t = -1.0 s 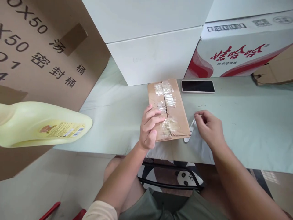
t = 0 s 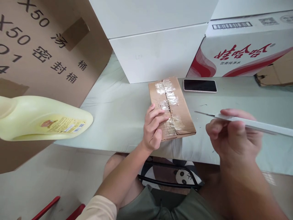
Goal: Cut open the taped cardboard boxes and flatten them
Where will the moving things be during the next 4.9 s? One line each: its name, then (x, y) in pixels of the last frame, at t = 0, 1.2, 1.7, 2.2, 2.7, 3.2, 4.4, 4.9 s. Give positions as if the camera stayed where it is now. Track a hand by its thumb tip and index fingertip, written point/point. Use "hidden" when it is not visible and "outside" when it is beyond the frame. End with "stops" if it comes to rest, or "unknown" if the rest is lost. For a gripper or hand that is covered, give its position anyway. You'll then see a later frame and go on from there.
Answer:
white utility knife: (250, 124) (198, 160) (197, 158) (208, 164) (211, 165) (221, 169) (209, 146) (206, 146)
left hand: (159, 130)/(169, 119) (161, 130)/(170, 119) (160, 131)/(169, 119) (160, 131)/(170, 120) (161, 131)/(171, 120) (160, 131)/(170, 119) (170, 136)/(160, 113) (164, 130)/(155, 111)
right hand: (233, 122)/(220, 115) (180, 130)/(178, 134) (180, 131)/(178, 134) (184, 133)/(182, 137) (184, 136)/(183, 139) (193, 144)/(193, 150) (185, 125)/(182, 117) (186, 125)/(182, 117)

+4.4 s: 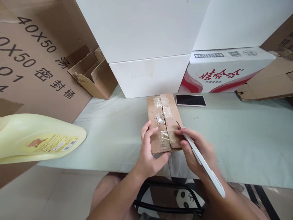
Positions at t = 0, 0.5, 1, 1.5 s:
small taped cardboard box: (165, 123) (164, 122) (152, 117) (155, 115)
white utility knife: (204, 162) (201, 162) (212, 147) (197, 148)
left hand: (167, 152)/(156, 129) (160, 146)/(151, 127) (122, 123)/(129, 117) (135, 124)/(132, 121)
right hand: (180, 140)/(177, 133) (181, 140)/(177, 132) (197, 128)/(196, 127) (178, 138)/(184, 134)

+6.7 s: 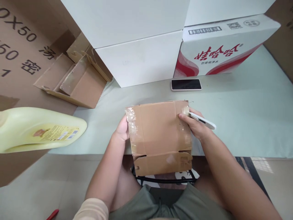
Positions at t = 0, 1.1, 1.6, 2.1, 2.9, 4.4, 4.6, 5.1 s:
small taped cardboard box: (160, 136) (154, 106) (209, 81) (280, 48) (280, 48) (280, 48) (280, 48) hidden
white utility knife: (202, 120) (202, 125) (257, 100) outside (119, 103) (224, 208) (215, 198) (194, 157)
small taped cardboard box: (73, 82) (73, 82) (73, 82) (73, 82) (73, 82) (169, 136) (167, 134) (158, 128)

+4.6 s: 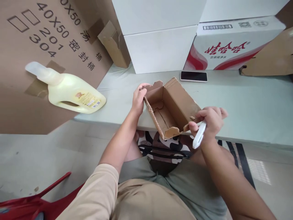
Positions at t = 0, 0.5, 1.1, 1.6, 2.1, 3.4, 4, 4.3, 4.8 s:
white utility knife: (199, 135) (189, 120) (185, 125) (191, 130) (198, 110) (193, 104) (202, 101) (196, 99) (180, 100)
small taped cardboard box: (171, 110) (164, 105) (159, 112) (163, 108) hidden (163, 102) (168, 108) (172, 111) (171, 112)
left hand: (145, 87)/(149, 87) (131, 87)/(137, 89) (129, 89)/(141, 89) (148, 94)/(153, 91) unknown
right hand: (187, 122)/(196, 120) (183, 106)/(195, 102) (174, 121)/(173, 107) (178, 115)/(174, 110) (187, 106)/(174, 109) (194, 100)/(172, 110) (189, 95)/(192, 102) (186, 96)/(183, 94) (170, 99)/(174, 99)

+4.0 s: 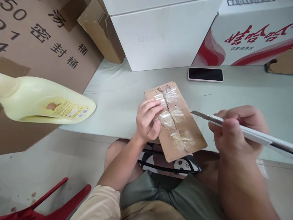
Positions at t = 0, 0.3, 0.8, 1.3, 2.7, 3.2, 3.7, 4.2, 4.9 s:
white utility knife: (247, 133) (237, 130) (200, 121) (200, 120) (220, 145) (221, 145) (224, 147) (225, 148) (228, 149)
small taped cardboard box: (176, 122) (181, 127) (179, 127) stops
left hand: (159, 121)/(165, 109) (165, 129)/(171, 114) (164, 128)/(171, 113) stops
right hand: (221, 118)/(220, 125) (217, 121)/(206, 112) (184, 118)/(188, 115) (186, 116)/(187, 116) (203, 132)/(200, 136) (204, 133)/(200, 137) (203, 132)/(200, 137) (207, 136)/(204, 140) (207, 135)/(204, 139)

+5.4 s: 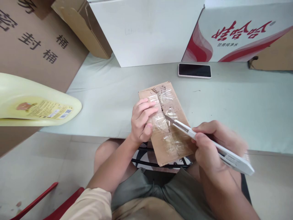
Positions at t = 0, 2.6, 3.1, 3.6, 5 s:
white utility knife: (211, 145) hidden (229, 158) (231, 160) hidden
small taped cardboard box: (167, 123) (169, 111) stops
left hand: (151, 125)/(159, 111) (171, 150)/(178, 137) (172, 150)/(179, 136) (173, 150)/(180, 136) (172, 149)/(181, 134)

